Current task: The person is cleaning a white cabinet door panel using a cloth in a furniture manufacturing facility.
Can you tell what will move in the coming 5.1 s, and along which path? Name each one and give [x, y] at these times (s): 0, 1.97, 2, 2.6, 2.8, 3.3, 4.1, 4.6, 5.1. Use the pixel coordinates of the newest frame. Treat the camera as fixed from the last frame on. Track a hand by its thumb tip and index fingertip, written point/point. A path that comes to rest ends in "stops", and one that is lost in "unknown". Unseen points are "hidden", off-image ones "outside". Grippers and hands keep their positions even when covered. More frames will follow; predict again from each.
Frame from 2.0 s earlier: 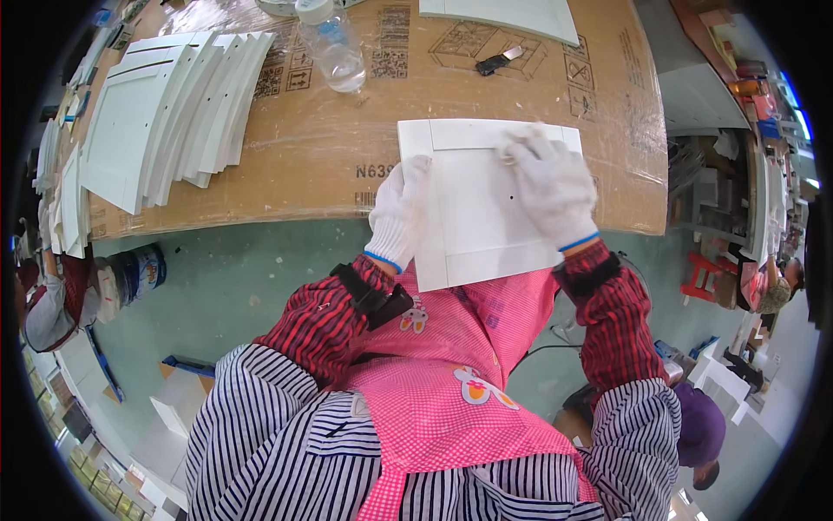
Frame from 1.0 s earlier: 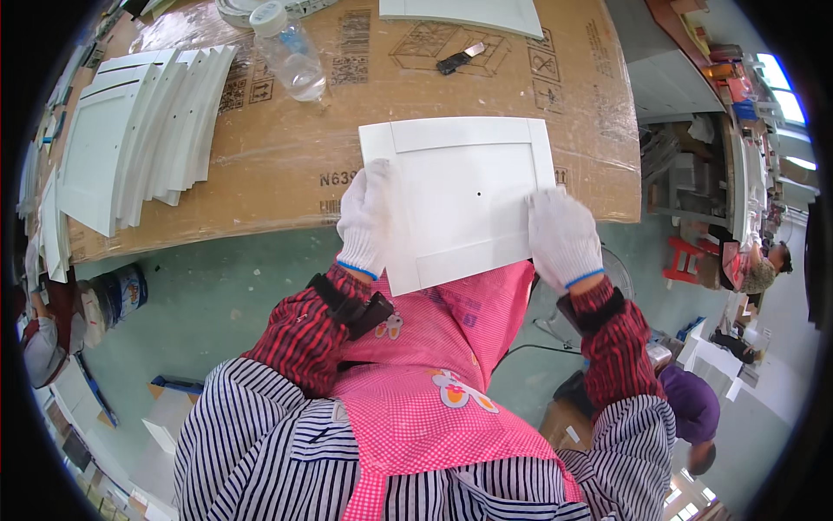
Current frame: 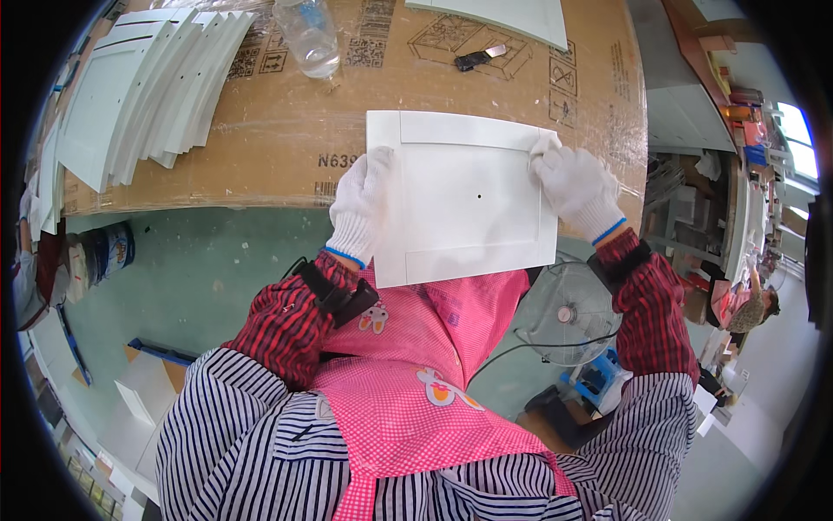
white cabinet door panel: [467, 195] [466, 186] [464, 186] [479, 179] [481, 182] [492, 174] [492, 169] [487, 165] [491, 162]
off-white wiping cloth: [543, 151] [430, 231] [469, 223] [439, 153] [397, 232] [444, 140] [440, 143] [423, 189] [432, 185]
left hand: [379, 154]/[387, 160] [370, 156]/[378, 151] [369, 156]/[377, 151] [379, 157]/[395, 155] [383, 158]/[398, 157] [388, 135]/[425, 141] [411, 159]/[424, 150] [405, 157]/[417, 147] [410, 115]/[391, 100]
right hand: [545, 181]/[541, 173] [447, 238]/[450, 224] [465, 235]/[467, 222] [440, 164]/[453, 140] [421, 227]/[425, 208] [437, 130]/[427, 111] [439, 129]/[444, 119] [423, 179]/[417, 161] [429, 178]/[428, 155]

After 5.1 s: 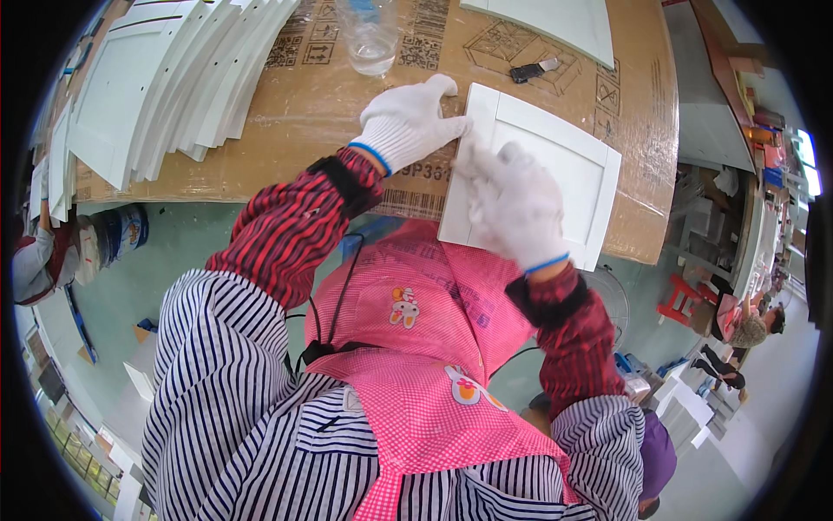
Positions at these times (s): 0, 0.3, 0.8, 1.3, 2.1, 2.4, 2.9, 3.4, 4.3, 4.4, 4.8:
off-white wiping cloth: [479, 193] [482, 172] [472, 192] [484, 167] [482, 198] [482, 169] [494, 160] [449, 188] [465, 194] [476, 172] [470, 176]
left hand: [462, 119]/[441, 100] [472, 126]/[442, 114] [468, 124]/[443, 109] [471, 126]/[448, 113] [473, 123]/[469, 87] [474, 120]/[471, 87] [480, 117]/[475, 93] [468, 113]/[464, 91] [473, 111]/[470, 87] stops
right hand: [477, 185]/[477, 163] [488, 170]/[490, 155] [478, 180]/[485, 172] [488, 145]/[490, 138] [490, 169]/[491, 164] [483, 145]/[490, 138] [486, 141]/[492, 132] [449, 188]/[453, 174] [466, 174]/[469, 168] [475, 154]/[478, 149] [471, 159]/[473, 156]

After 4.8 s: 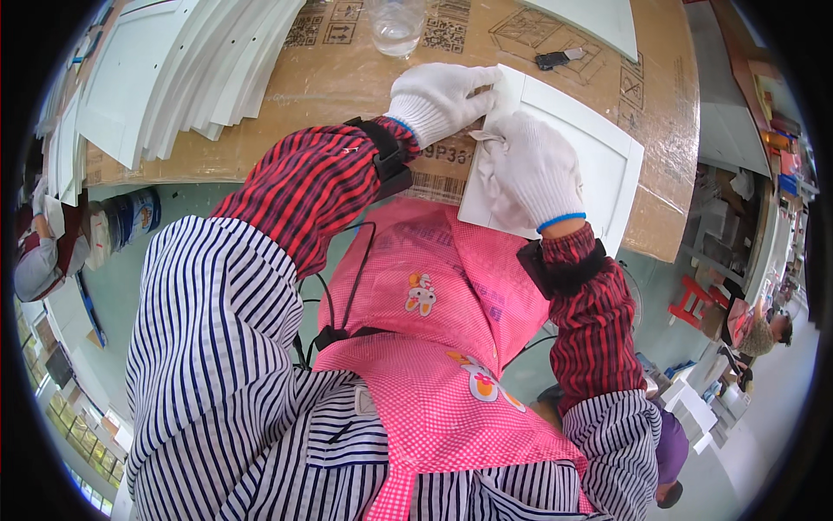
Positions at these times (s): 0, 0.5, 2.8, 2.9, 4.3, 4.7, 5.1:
off-white wiping cloth: [489, 162] [501, 131] [429, 185] [504, 203] [621, 200] [560, 183] [546, 218]
left hand: [496, 99]/[493, 77] [497, 92]/[492, 73] [485, 103]/[478, 67] [484, 101]/[477, 65] [483, 117]/[474, 69] [483, 101]/[482, 64] [476, 87]/[478, 65]
right hand: [490, 144]/[492, 141] [507, 98]/[515, 94] [463, 203]/[468, 186] [524, 210]/[531, 200] [602, 168]/[614, 164] [515, 123]/[534, 111] [481, 169]/[496, 157]

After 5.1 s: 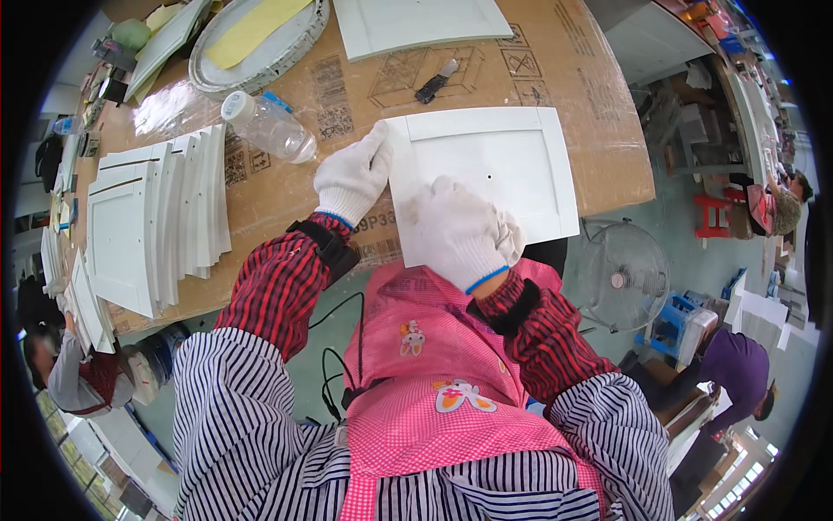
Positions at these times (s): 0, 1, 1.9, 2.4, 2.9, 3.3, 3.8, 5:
white cabinet door panel: [480, 180] [500, 183] [497, 185] [480, 184] [488, 184] [489, 195] [486, 189] [496, 197]
off-white wiping cloth: [497, 228] [524, 165] [567, 240] [483, 240] [586, 217] [550, 139] [453, 144] [511, 273]
left hand: [386, 147]/[382, 127] [411, 177]/[399, 142] [412, 174]/[400, 131] [407, 168]/[389, 129] [410, 171]/[390, 126] [416, 178]/[396, 129] [379, 152]/[356, 102] [401, 142]/[397, 130]
right hand: [420, 215]/[430, 198] [465, 165]/[454, 145] [560, 217]/[565, 206] [461, 248]/[463, 225] [589, 205]/[599, 188] [546, 107]/[558, 102] [386, 129]/[383, 121] [472, 332]/[455, 321]

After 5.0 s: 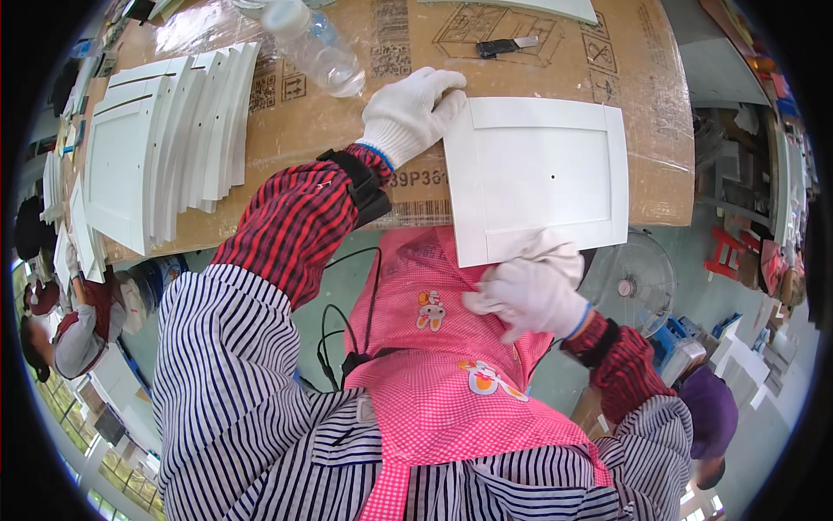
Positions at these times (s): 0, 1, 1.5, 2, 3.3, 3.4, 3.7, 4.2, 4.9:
white cabinet door panel: [541, 177] [537, 170] [535, 169] [534, 168] [541, 152] [545, 156] [518, 161] [569, 103] [497, 168]
off-white wiping cloth: [544, 260] [519, 153] [553, 196] [582, 208] [636, 171] [639, 175] [619, 167] [639, 170] [454, 179]
left hand: [458, 96]/[455, 83] [446, 88]/[441, 67] [445, 87]/[440, 74] [447, 95]/[434, 76] [486, 220]/[487, 235] [489, 226]/[490, 240] [409, 241]/[405, 214] [500, 149]/[488, 107] [413, 192]/[397, 153]
right hand: [491, 313]/[477, 298] [447, 156]/[453, 120] [531, 195]/[535, 180] [582, 200]/[593, 186] [653, 155]/[654, 159] [649, 153]/[650, 157] [642, 153]/[645, 152] [670, 162]/[662, 148] [412, 216]/[373, 179]

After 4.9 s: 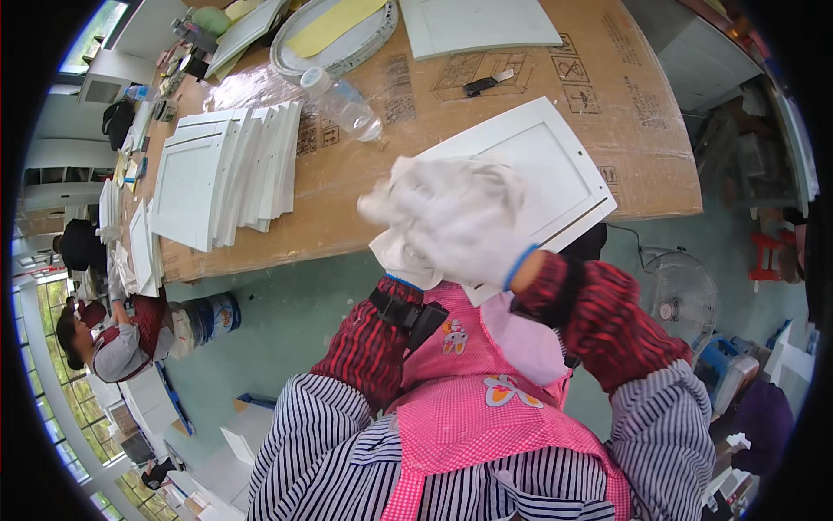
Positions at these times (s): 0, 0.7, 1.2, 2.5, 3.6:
white cabinet door panel: [501, 193] [500, 195] [492, 195] [488, 195] [157, 180]
off-white wiping cloth: [449, 193] [449, 192] [598, 157] [537, 200] [591, 182]
left hand: [425, 214]/[413, 187] [364, 203]/[402, 171] [386, 181]/[410, 173] [391, 178]/[410, 166] [161, 213]/[163, 196]
right hand: [419, 226]/[386, 199] [397, 222]/[382, 201] [614, 153]/[620, 129] [520, 235]/[516, 219] [601, 179]/[607, 151]

